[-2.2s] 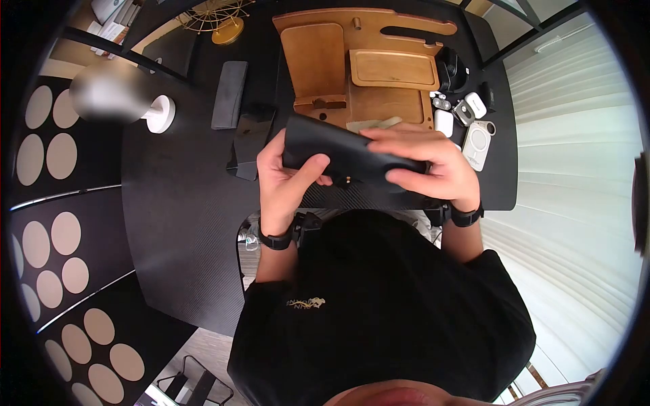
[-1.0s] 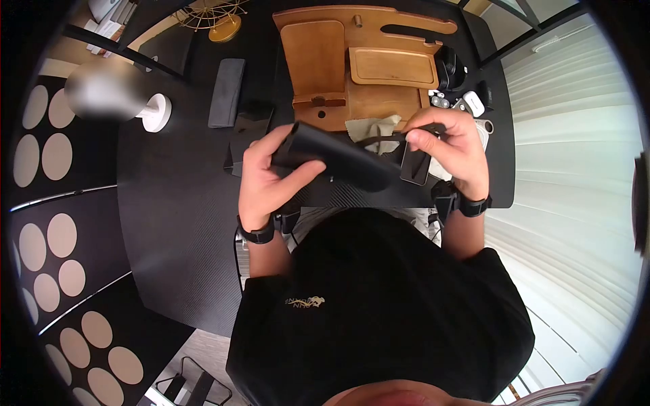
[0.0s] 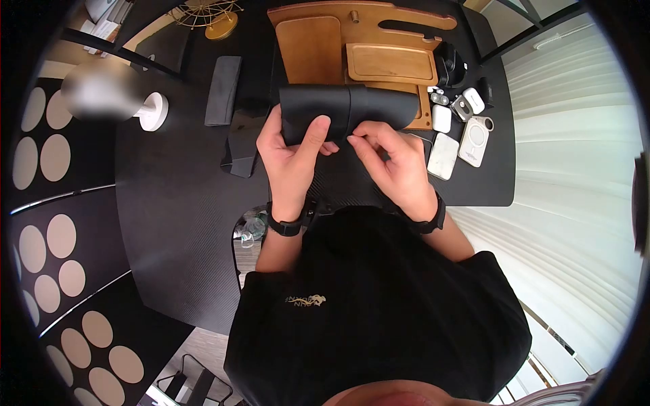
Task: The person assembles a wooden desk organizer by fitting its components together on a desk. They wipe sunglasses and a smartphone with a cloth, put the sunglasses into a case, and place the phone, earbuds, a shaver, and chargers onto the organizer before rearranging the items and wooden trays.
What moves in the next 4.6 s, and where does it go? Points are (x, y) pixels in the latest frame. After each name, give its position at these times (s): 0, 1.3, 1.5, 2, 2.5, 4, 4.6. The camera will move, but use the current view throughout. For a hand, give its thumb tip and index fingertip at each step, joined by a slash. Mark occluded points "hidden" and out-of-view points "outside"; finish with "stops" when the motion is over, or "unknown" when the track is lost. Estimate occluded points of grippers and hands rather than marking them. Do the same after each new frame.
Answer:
black leather sunglasses case with strap: (347, 112) (366, 159) (366, 167) (231, 87) (270, 74) stops
black smartphone: (244, 137) (244, 137) (244, 137) (244, 137) (244, 137) (251, 175) (336, 119)
pale green cleaning cloth: (372, 129) (372, 129) (372, 129) (372, 129) (372, 129) (413, 121) (388, 130)
left hand: (325, 118)/(315, 107) (351, 181)/(345, 163) (352, 185)/(344, 171) (222, 87)/(211, 96) (256, 72)/(245, 69) (252, 184)/(235, 171) (287, 125)/(325, 106)
right hand: (355, 140)/(360, 135) (372, 143)/(370, 105) (372, 149)/(367, 112) (427, 102)/(421, 81) (401, 113)/(402, 95) (417, 110)/(416, 103) (393, 119)/(381, 104)

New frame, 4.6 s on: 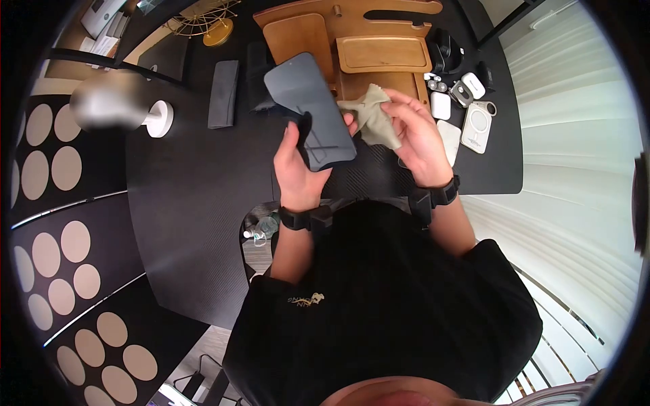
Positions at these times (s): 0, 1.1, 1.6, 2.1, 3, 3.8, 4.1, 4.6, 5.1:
black smartphone: (310, 110) (324, 77) (334, 92) (321, 88) (304, 81) (303, 78) (284, 77) (319, 93) (366, 107)
pale green cleaning cloth: (373, 117) (379, 124) (357, 102) (348, 125) (348, 128) (346, 128) (351, 122) (351, 113) (378, 76)
left hand: (283, 121)/(319, 100) (286, 118)/(325, 85) (318, 122)/(344, 103) (302, 118)/(337, 101) (317, 118)/(325, 88) (318, 114)/(321, 84) (291, 115)/(305, 78) (347, 129)/(340, 98) (383, 154)/(367, 105)
right hand: (387, 107)/(374, 94) (391, 109)/(379, 109) (346, 136)/(346, 124) (344, 167)/(343, 149) (346, 163)/(341, 147) (349, 161)/(341, 146) (350, 155)/(346, 144) (355, 148)/(345, 136) (380, 111)/(368, 99)

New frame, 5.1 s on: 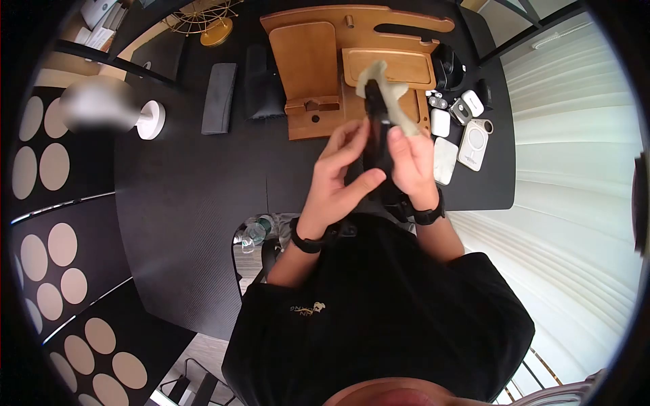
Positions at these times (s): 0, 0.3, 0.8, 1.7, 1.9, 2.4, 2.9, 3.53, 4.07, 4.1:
black smartphone: (378, 132) (377, 129) (325, 115) (369, 122) (371, 132) (360, 123) (339, 115) (356, 125) (365, 123) (363, 123)
pale green cleaning cloth: (389, 97) (398, 110) (359, 132) (399, 139) (400, 135) (392, 107) (370, 123) (388, 112) (369, 111) (364, 114)
left hand: (384, 177)/(369, 123) (387, 175)/(373, 123) (350, 153)/(335, 105) (368, 152)/(353, 103) (358, 154)/(341, 114) (350, 145)/(365, 117) (306, 132)/(338, 110) (325, 137)/(356, 121) (342, 144)/(366, 130) (339, 143)/(363, 127)
right hand: (384, 131)/(372, 118) (389, 150)/(378, 128) (356, 169)/(348, 155) (397, 126)/(377, 122) (403, 113)/(389, 108) (379, 137)/(376, 136) (347, 167)/(355, 147) (352, 158)/(367, 132) (337, 171)/(350, 130) (334, 175)/(347, 133)

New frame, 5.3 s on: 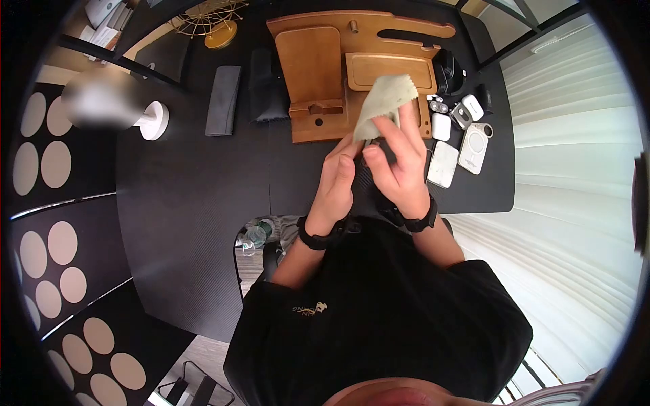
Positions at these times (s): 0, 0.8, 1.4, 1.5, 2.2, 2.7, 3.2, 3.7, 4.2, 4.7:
black smartphone: (366, 147) (347, 112) (362, 130) (352, 126) (353, 131) (340, 126) (302, 116) (319, 121) (309, 117) (336, 115)
pale green cleaning cloth: (385, 103) (346, 136) (397, 101) (387, 108) (389, 105) (375, 116) (344, 170) (366, 143) (341, 143) (370, 122)
left hand: (345, 158)/(373, 134) (292, 144)/(340, 120) (338, 156)/(364, 133) (323, 152)/(352, 127) (321, 151)/(347, 133) (312, 149)/(344, 132) (270, 133)/(308, 103) (304, 141)/(330, 110) (293, 144)/(321, 107) (361, 142)/(305, 90)
right hand: (360, 147)/(371, 119) (333, 186)/(326, 168) (408, 102)/(379, 116) (396, 118)/(372, 132) (388, 120)/(380, 131) (371, 131)/(374, 142) (347, 171)/(357, 182) (369, 163)/(367, 161) (332, 200)/(331, 161) (373, 139)/(379, 116)

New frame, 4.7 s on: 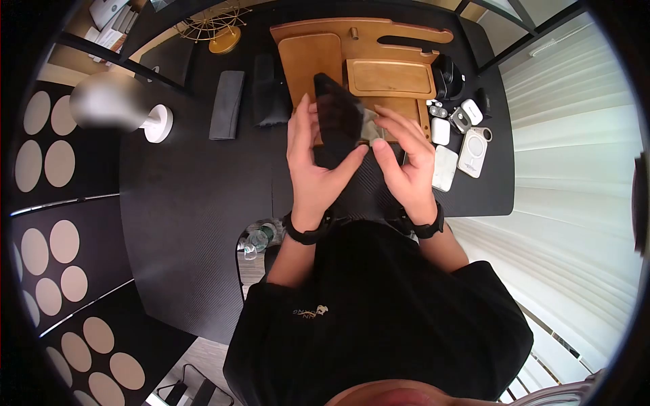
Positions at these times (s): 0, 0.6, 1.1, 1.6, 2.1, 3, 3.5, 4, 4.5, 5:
black smartphone: (337, 120) (322, 71) (318, 65) (316, 61) stops
gray folding glasses case: (227, 105) (227, 105) (227, 105) (228, 102) (228, 100) (212, 47) (223, 43) (313, 54) outside outside
left hand: (362, 146)/(307, 95) (324, 81)/(285, 23) (310, 69)/(288, 31) (266, 57)/(239, 26) (237, 116)/(217, 72) (223, 82)/(197, 23) (230, 80)/(210, 16) (288, 105)/(295, 32) outside outside
right hand: (373, 143)/(379, 121) (336, 59)/(345, 64) (335, 45)/(350, 44) (368, 23)/(370, 5) (410, 29)/(408, 5) (406, 38)/(403, 9) (397, 43)/(395, 13) (366, 102)/(357, 1) (456, 34)/outside outside

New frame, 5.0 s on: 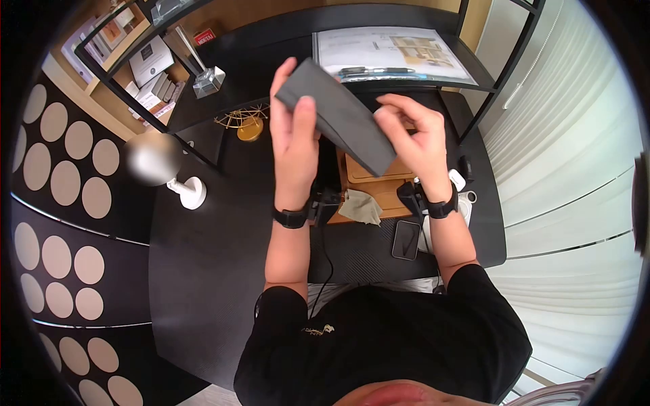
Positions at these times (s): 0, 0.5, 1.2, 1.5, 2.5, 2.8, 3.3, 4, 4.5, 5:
gray folding glasses case: (337, 116) (334, 111) (333, 148) (342, 192) (352, 228) (351, 226) (350, 225) (334, 207) (351, 217) (353, 226)
left hand: (299, 97)/(293, 62) (322, 95)/(307, 65) (324, 136)/(303, 100) (332, 181)/(313, 150) (338, 210)/(330, 188) (342, 212)/(330, 188) (318, 208)/(334, 200) (296, 213)/(309, 193) (323, 215)/(332, 197) (326, 221)/(336, 202)
right hand: (378, 114)/(378, 102) (350, 148)/(353, 98) (346, 183)/(352, 140) (352, 220)/(357, 184) (358, 249)/(363, 216) (362, 247)/(357, 215) (385, 220)/(379, 196) (383, 213)/(383, 206) (371, 225)/(371, 217) (388, 214)/(393, 199)

